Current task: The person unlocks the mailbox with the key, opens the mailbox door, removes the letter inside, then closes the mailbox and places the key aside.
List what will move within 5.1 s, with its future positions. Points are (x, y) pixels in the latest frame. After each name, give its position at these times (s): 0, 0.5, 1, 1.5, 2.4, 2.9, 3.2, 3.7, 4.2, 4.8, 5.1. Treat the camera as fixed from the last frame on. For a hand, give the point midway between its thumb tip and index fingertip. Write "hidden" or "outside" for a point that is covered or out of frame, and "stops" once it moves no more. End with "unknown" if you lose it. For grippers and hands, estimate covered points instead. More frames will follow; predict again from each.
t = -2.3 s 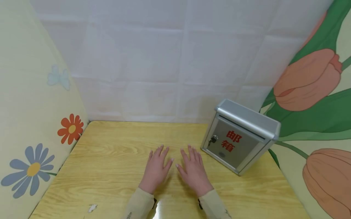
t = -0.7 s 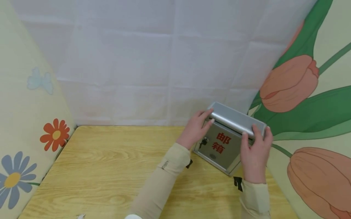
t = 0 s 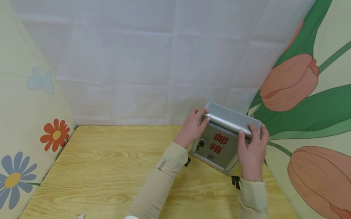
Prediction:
silver metal mailbox: (225, 138) (219, 138) (210, 137) (198, 138) (181, 139) (177, 140) stops
left hand: (213, 115) (207, 116) (196, 118) (183, 120) (164, 124) (160, 126) (159, 127) (158, 127) (158, 115) stops
right hand: (249, 128) (242, 127) (233, 126) (220, 126) (201, 124) (197, 124) (197, 123) (196, 123) (196, 123) (196, 123) (197, 127)

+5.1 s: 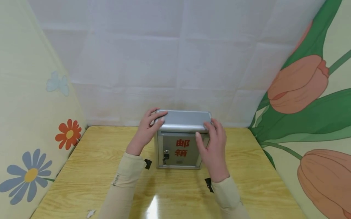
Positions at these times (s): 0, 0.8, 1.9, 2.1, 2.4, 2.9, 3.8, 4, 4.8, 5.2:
right hand: (202, 128) (169, 164) (166, 163) (166, 163) (166, 162) (168, 162) (169, 166) (169, 167) (166, 143) (163, 142)

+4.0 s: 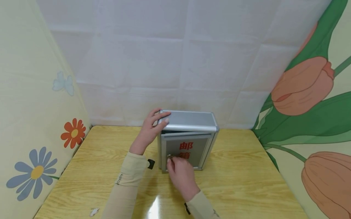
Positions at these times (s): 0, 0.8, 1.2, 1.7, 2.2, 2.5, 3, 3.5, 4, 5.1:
small mailbox keys: (171, 158) hidden hidden hidden (195, 193) (195, 193) hidden hidden hidden hidden
right hand: (172, 167) (169, 143) (166, 142) (167, 154) (182, 173) (199, 178) (232, 177) (246, 174) (256, 167) (252, 160)

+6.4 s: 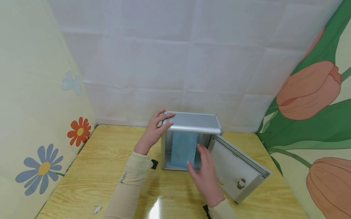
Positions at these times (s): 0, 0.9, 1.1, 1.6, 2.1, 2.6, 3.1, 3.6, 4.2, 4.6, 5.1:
light blue envelope: (184, 149) (184, 149) (184, 149) (183, 149) (182, 150) (181, 149) (187, 150) (186, 160) (182, 184) (186, 190) (185, 193)
right hand: (195, 154) (193, 152) (194, 151) (194, 149) (195, 147) (190, 151) (196, 153) (200, 167) (190, 189) (185, 203) (183, 208)

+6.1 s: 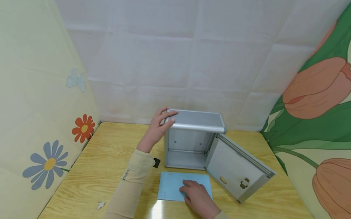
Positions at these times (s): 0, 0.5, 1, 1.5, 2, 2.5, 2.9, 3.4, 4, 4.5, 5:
right hand: (183, 198) (183, 198) (182, 199) (184, 185) (203, 165) (248, 158) (245, 164) (210, 175) (183, 164) (176, 152) (175, 147)

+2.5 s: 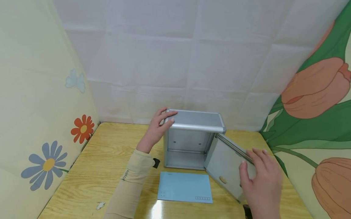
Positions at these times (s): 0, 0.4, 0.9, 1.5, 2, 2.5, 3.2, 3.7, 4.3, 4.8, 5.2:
right hand: (247, 158) (244, 164) (209, 174) (182, 164) (175, 152) (174, 147) (173, 142) (174, 140) (182, 144) (178, 158) (176, 160)

